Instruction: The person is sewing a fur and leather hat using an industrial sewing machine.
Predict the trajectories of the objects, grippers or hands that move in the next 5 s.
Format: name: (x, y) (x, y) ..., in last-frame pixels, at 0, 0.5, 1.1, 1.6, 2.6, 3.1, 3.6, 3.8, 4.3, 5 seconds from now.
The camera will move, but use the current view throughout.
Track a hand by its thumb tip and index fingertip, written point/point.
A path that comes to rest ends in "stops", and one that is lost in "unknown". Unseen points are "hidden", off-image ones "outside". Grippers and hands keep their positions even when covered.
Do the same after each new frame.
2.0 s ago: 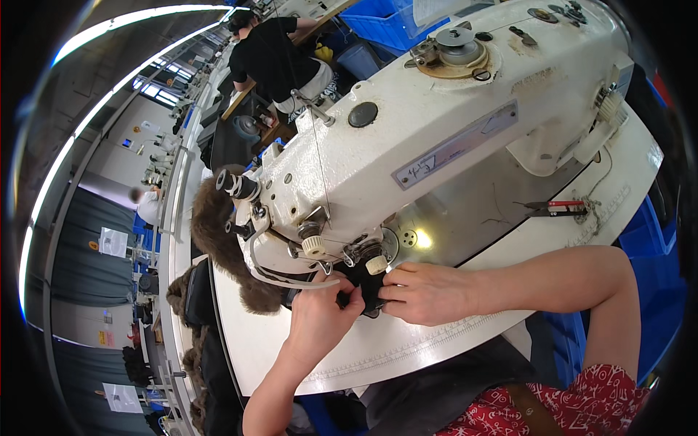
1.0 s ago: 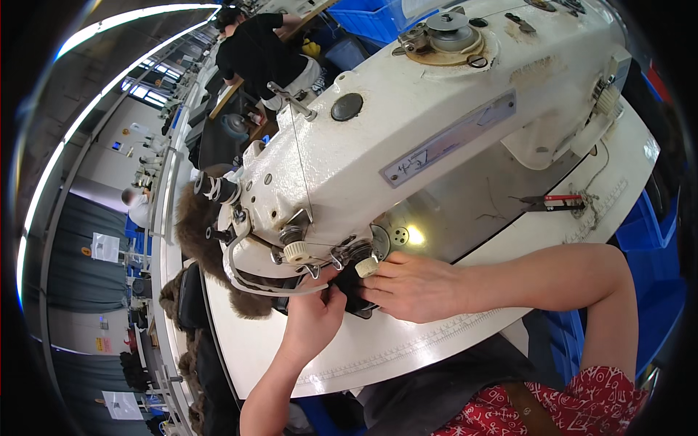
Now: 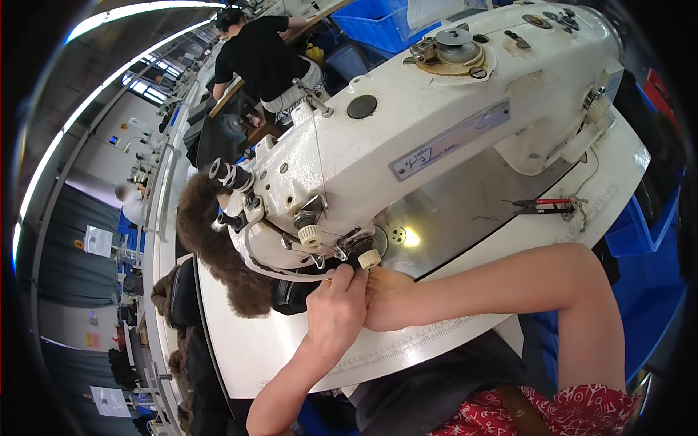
black leather hat with brown fur trim: (260, 294) (275, 281) (274, 292) (301, 289) (274, 298) (276, 282) (275, 274) (266, 269) (267, 281) (261, 282)
left hand: (358, 286)/(363, 270) (373, 302)/(369, 277) (382, 307)/(382, 289) (397, 306)/(394, 306) (387, 290)/(385, 292) (399, 318)/(404, 306) (352, 287)/(357, 266) (338, 287)/(332, 284) (341, 294)/(334, 286) (334, 288)/(327, 283)
right hand: (356, 314)/(355, 305) (410, 374)/(412, 362) (404, 268)/(392, 263) (410, 270)/(389, 263) (403, 277)/(390, 261) (399, 266)/(404, 259) (378, 262)/(386, 259) (377, 265)/(379, 256) (371, 293)/(376, 282) (386, 296)/(374, 291)

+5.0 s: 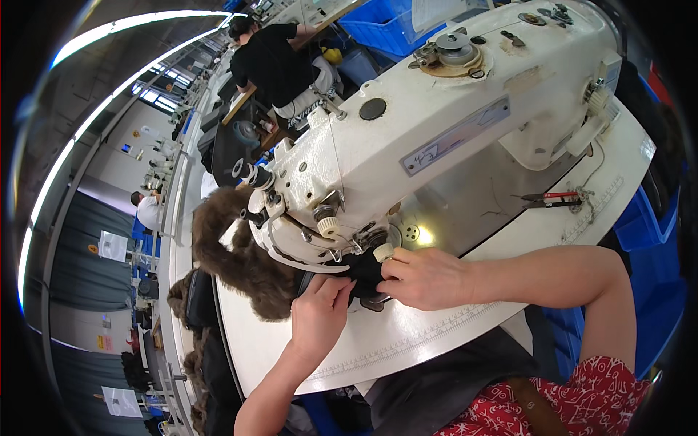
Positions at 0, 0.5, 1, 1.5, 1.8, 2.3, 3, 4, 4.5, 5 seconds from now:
black leather hat with brown fur trim: (279, 280) (279, 281) (285, 288) (304, 290) (311, 284) (321, 285) (290, 291) (283, 303) (278, 290) (274, 311)
left hand: (350, 285)/(344, 281) (360, 293)/(354, 283) (376, 291)/(368, 288) (389, 305)/(388, 291) (404, 304)/(399, 287) (406, 306)/(401, 282) (392, 286)/(390, 264) (352, 314)/(350, 308) (359, 289)/(359, 285) (368, 289)/(354, 282)
right hand: (400, 292)/(389, 288) (398, 315)/(380, 300) (389, 325)/(380, 300) (414, 296)/(398, 278) (420, 273)/(389, 268) (422, 271)/(402, 264) (423, 265)/(412, 257) (392, 273)/(400, 259) (389, 275)/(395, 267) (404, 268)/(402, 262)

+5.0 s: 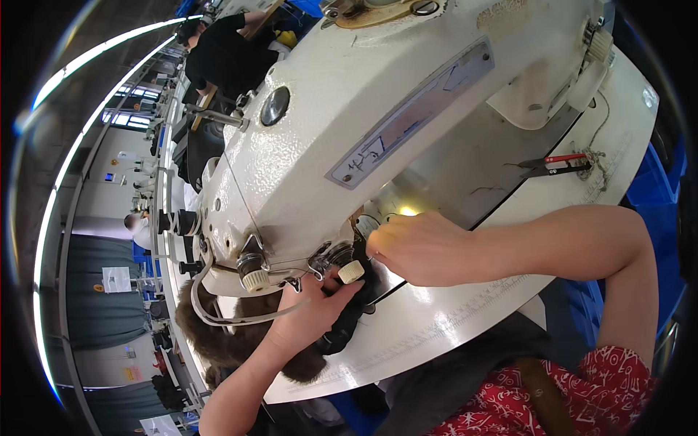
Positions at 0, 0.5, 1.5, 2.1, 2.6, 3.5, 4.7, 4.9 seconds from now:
black leather hat with brown fur trim: (262, 332) (259, 328) (260, 322) (327, 350) (334, 357) (338, 351) (335, 350) (345, 350)
left hand: (356, 290)/(341, 282) (345, 288)/(339, 279) (355, 315)/(357, 299) (369, 312)/(360, 279) (354, 293)/(355, 280) (341, 297)/(338, 298) (332, 276)/(345, 266) (348, 283)/(357, 266)
right hand: (391, 261)/(388, 254) (396, 287)/(384, 278) (389, 274)/(389, 267) (415, 272)/(417, 264) (413, 268)/(410, 260) (405, 263)/(384, 254) (399, 269)/(384, 262) (411, 271)/(397, 261)

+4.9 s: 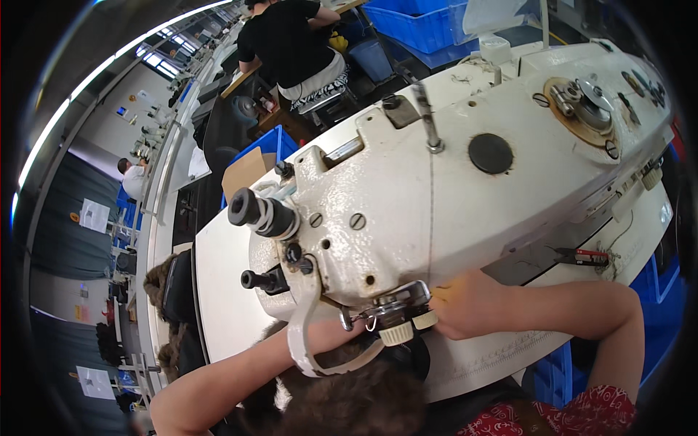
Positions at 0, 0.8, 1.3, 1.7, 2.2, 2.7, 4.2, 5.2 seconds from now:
black leather hat with brown fur trim: (351, 379) (345, 386) (354, 378) (347, 366) (342, 369) (327, 385) outside (245, 379)
left hand: (372, 315)/(381, 299) (394, 305)/(399, 284) (394, 302)/(398, 280) (387, 298)/(391, 276) (367, 304)/(369, 280) (360, 325)/(352, 312) outside (317, 421)/(281, 426)
right hand: (434, 317)/(426, 305) (441, 320)/(430, 306) (433, 315)/(423, 303) (434, 319)/(424, 303) (426, 318)/(404, 296) (409, 346)/(405, 334) outside/(321, 425) (321, 408)/(308, 391)

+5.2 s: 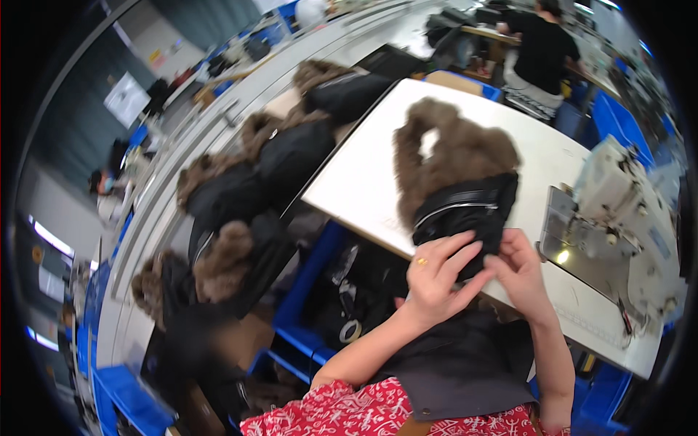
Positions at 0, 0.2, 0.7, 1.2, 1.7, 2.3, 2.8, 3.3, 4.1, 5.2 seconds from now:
black leather hat with brown fur trim: (460, 185) (472, 188) (521, 193) (520, 180) (505, 196) (478, 215) (499, 212) (517, 211) (486, 198) (479, 205)
left hand: (484, 267)/(476, 243) (479, 248)/(476, 236) (503, 211)/(509, 199) (483, 214)/(495, 202) (490, 252)/(494, 242) (521, 275)/(481, 266) (490, 254)/(492, 248) (500, 232)/(523, 231) (453, 282)/(451, 280) (441, 263)/(462, 257)
right hand: (487, 263)/(490, 241) (501, 247)/(505, 231) (542, 260)/(537, 230) (525, 223)/(531, 182) (519, 253)/(523, 196) (507, 235)/(497, 211) (518, 239)/(510, 215) (518, 282)/(526, 241) (503, 225)/(495, 229) (483, 284)/(488, 267)

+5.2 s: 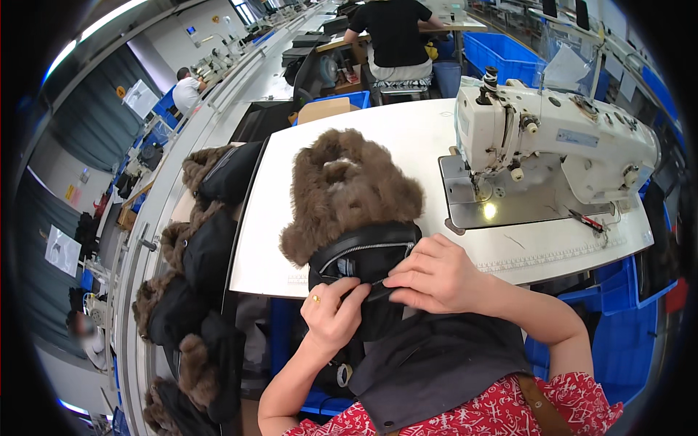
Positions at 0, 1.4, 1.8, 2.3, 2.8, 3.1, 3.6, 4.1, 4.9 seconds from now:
black leather hat with brown fur trim: (358, 229) (355, 220) (359, 217) (363, 218) (366, 215) (364, 218) (364, 231) stops
left hand: (356, 294)/(367, 282) (365, 289)/(377, 288) (371, 293)/(377, 286) (380, 283)/(372, 268) (379, 281)/(374, 271) (370, 281)/(374, 275) (373, 282)/(352, 272) (312, 290)/(316, 303) (340, 269)/(325, 248)
right hand: (400, 294)/(392, 280) (392, 267)/(380, 256) (408, 269)/(395, 265) (417, 267)/(411, 269) (414, 255)/(408, 244) (402, 266)/(398, 256) (385, 241)/(377, 244) (401, 216)/(388, 209) (385, 241)/(380, 225)

